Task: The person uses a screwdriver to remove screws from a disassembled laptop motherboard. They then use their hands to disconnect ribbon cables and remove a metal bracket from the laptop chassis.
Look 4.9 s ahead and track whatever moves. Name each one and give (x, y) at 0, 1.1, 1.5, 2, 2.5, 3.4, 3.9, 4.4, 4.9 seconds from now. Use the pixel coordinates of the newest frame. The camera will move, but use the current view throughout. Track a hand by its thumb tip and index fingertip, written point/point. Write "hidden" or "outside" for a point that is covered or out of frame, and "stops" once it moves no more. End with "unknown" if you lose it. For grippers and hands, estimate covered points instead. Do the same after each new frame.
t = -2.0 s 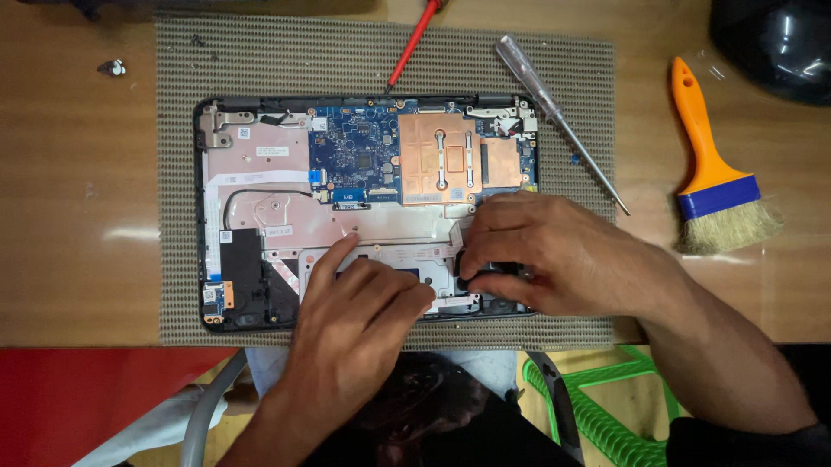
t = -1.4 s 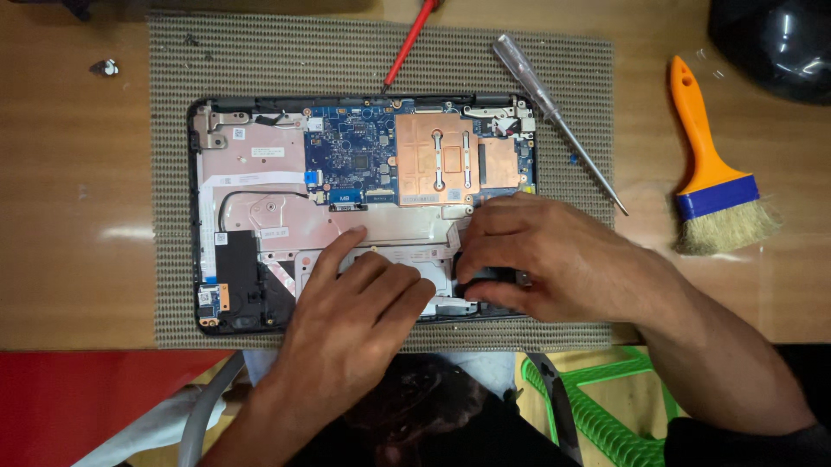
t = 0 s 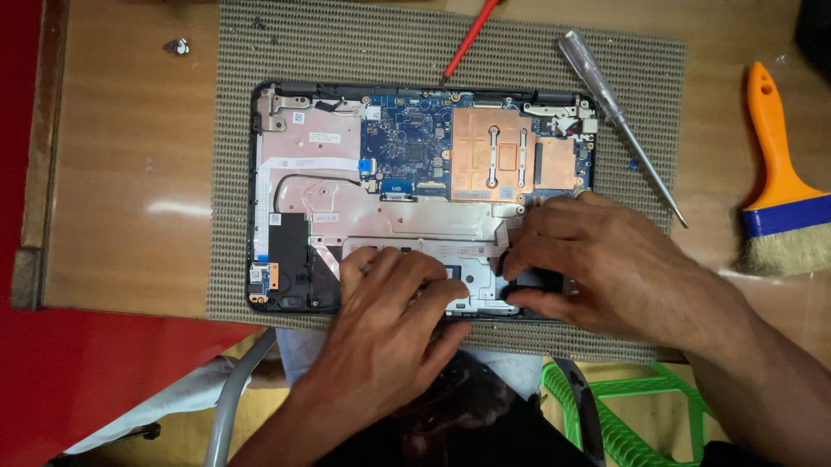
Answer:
small silver metal bracket: (491, 306) (491, 311) (497, 311) (507, 273) (520, 242) (392, 284) (375, 313) (358, 323) (340, 322)
left hand: (466, 322)/(461, 294) (481, 319)/(480, 302) (482, 318)/(481, 311) (494, 281)/(487, 274) (430, 245)/(430, 233) (181, 260)/(187, 256) (171, 270)/(176, 261) (171, 260)/(174, 252) (170, 258)/(176, 249)
right hand: (507, 309)/(505, 279) (505, 310)/(508, 278) (506, 308)/(509, 274) (530, 266)/(517, 256) (555, 237)/(546, 220) (415, 277)/(400, 259) (398, 319)/(391, 304) (379, 325)/(376, 314) (360, 340)/(349, 313)

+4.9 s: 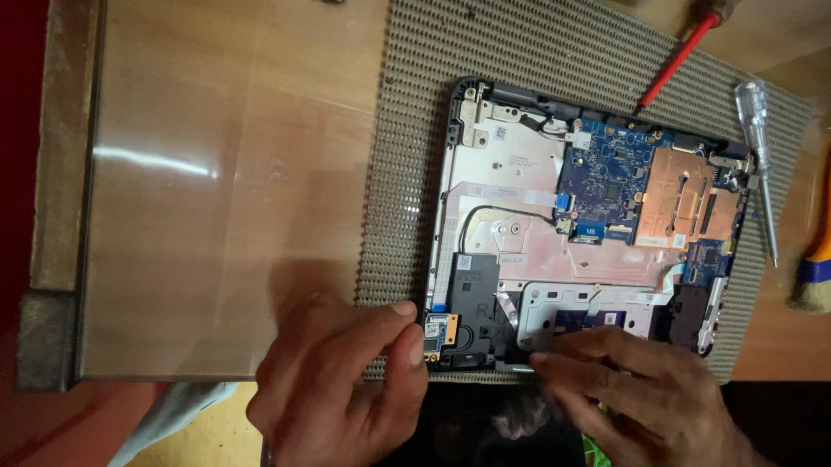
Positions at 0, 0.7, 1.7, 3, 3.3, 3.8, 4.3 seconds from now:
small silver metal bracket: (518, 368) (524, 356) (522, 359) (572, 368) (638, 328) (567, 364) (531, 368)
left hand: (408, 327)/(406, 311) (415, 321)/(403, 307) (450, 315)/(452, 303) (560, 374)/(543, 379) (620, 338)/(626, 339) (520, 352)/(555, 331) (494, 373)/(505, 353)
right hand: (549, 391)/(540, 362) (556, 371)/(547, 343) (563, 371)/(537, 342) (570, 372)/(566, 352) (625, 324)/(616, 304) (578, 368)/(557, 358) (560, 370)/(530, 362)

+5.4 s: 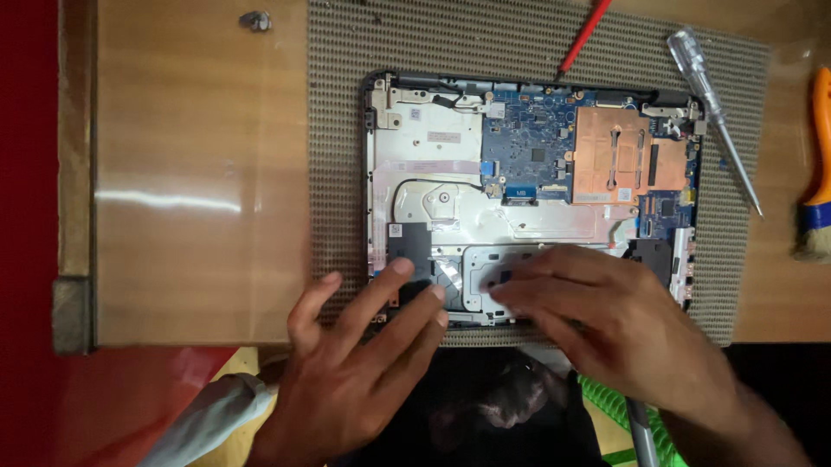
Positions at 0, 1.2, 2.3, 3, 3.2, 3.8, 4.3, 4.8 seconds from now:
small silver metal bracket: (469, 318) (442, 320) (452, 322) (481, 315) (483, 218) (384, 140) (357, 173) (360, 172)
left hand: (426, 342)/(440, 324) (372, 335)/(347, 312) (374, 337)/(349, 310) (387, 347)/(355, 301) (367, 324)/(328, 289) (287, 208)/(324, 183) (292, 209)/(324, 188) (282, 212)/(325, 194)
right hand: (526, 309)/(496, 295) (472, 332)/(461, 312) (464, 333)/(463, 316) (514, 312)/(507, 309) (535, 213)/(500, 211) (427, 133)/(391, 135) (389, 171)/(374, 175) (394, 171)/(380, 169)

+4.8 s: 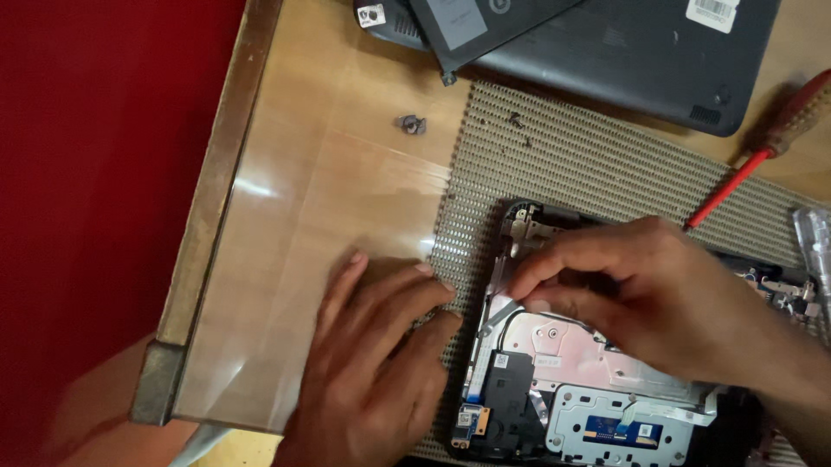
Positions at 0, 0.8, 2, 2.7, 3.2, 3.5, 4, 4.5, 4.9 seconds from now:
small silver metal bracket: (500, 315) outside outside (774, 241) (772, 253) (770, 253) (778, 252) (785, 259) (780, 260)
right hand: (526, 311)/(507, 300) outside outside outside (805, 270)/(804, 248) (803, 263)/(800, 248) (814, 269)/(807, 249) outside outside

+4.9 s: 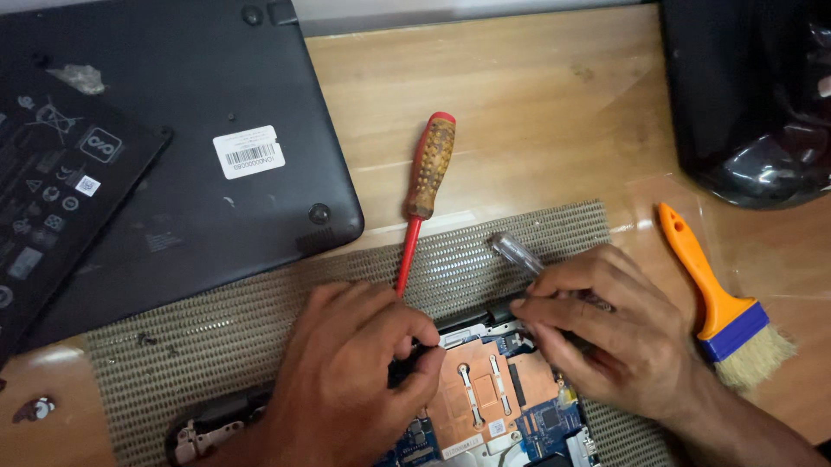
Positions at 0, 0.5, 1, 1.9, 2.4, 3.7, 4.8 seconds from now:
small silver metal bracket: (462, 336) (461, 336) (475, 350) (470, 342) (446, 337) (431, 350) (442, 344)
left hand: (430, 350)/(424, 353) (430, 349)/(421, 356) (446, 351)/(443, 355) (446, 346)/(450, 352) (416, 336)/(430, 334) (394, 335)/(417, 336) (416, 333)/(416, 340)
right hand: (526, 320)/(513, 309) (530, 356)/(492, 332) (502, 359)/(496, 330) (497, 343)/(504, 319) (468, 343)/(463, 321) (463, 344)/(449, 335) (474, 333)/(470, 317)

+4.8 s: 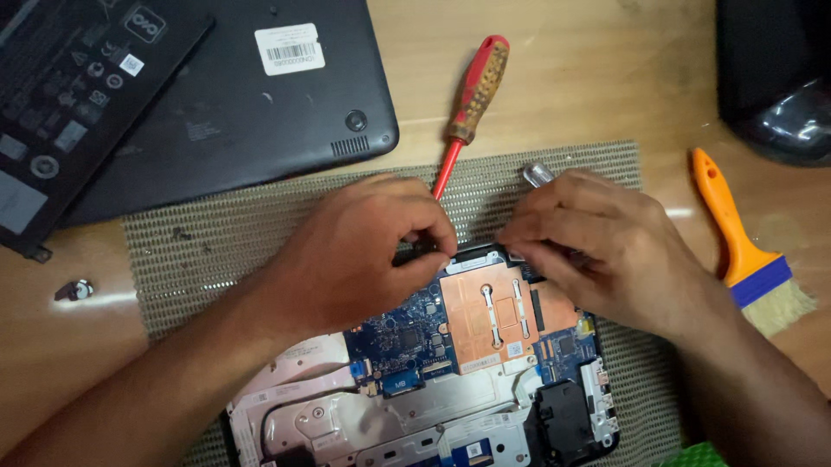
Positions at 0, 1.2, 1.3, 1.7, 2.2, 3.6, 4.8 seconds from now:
red screwdriver with worn brown grip: (458, 139) (458, 139) (458, 139) (458, 139) (458, 139) (553, 224) (523, 246)
left hand: (447, 250)/(447, 258) (438, 253)/(458, 256) (432, 248)/(453, 259) (442, 265)/(451, 257) (450, 258)/(452, 264) (477, 244)/(477, 227) (479, 267)/(463, 250)
right hand: (507, 251)/(504, 235) (490, 251)/(501, 249) (491, 250)/(501, 251) (491, 251)/(500, 249) (534, 101)/(547, 49) (531, 199)/(733, 113) (513, 288)/(520, 150)

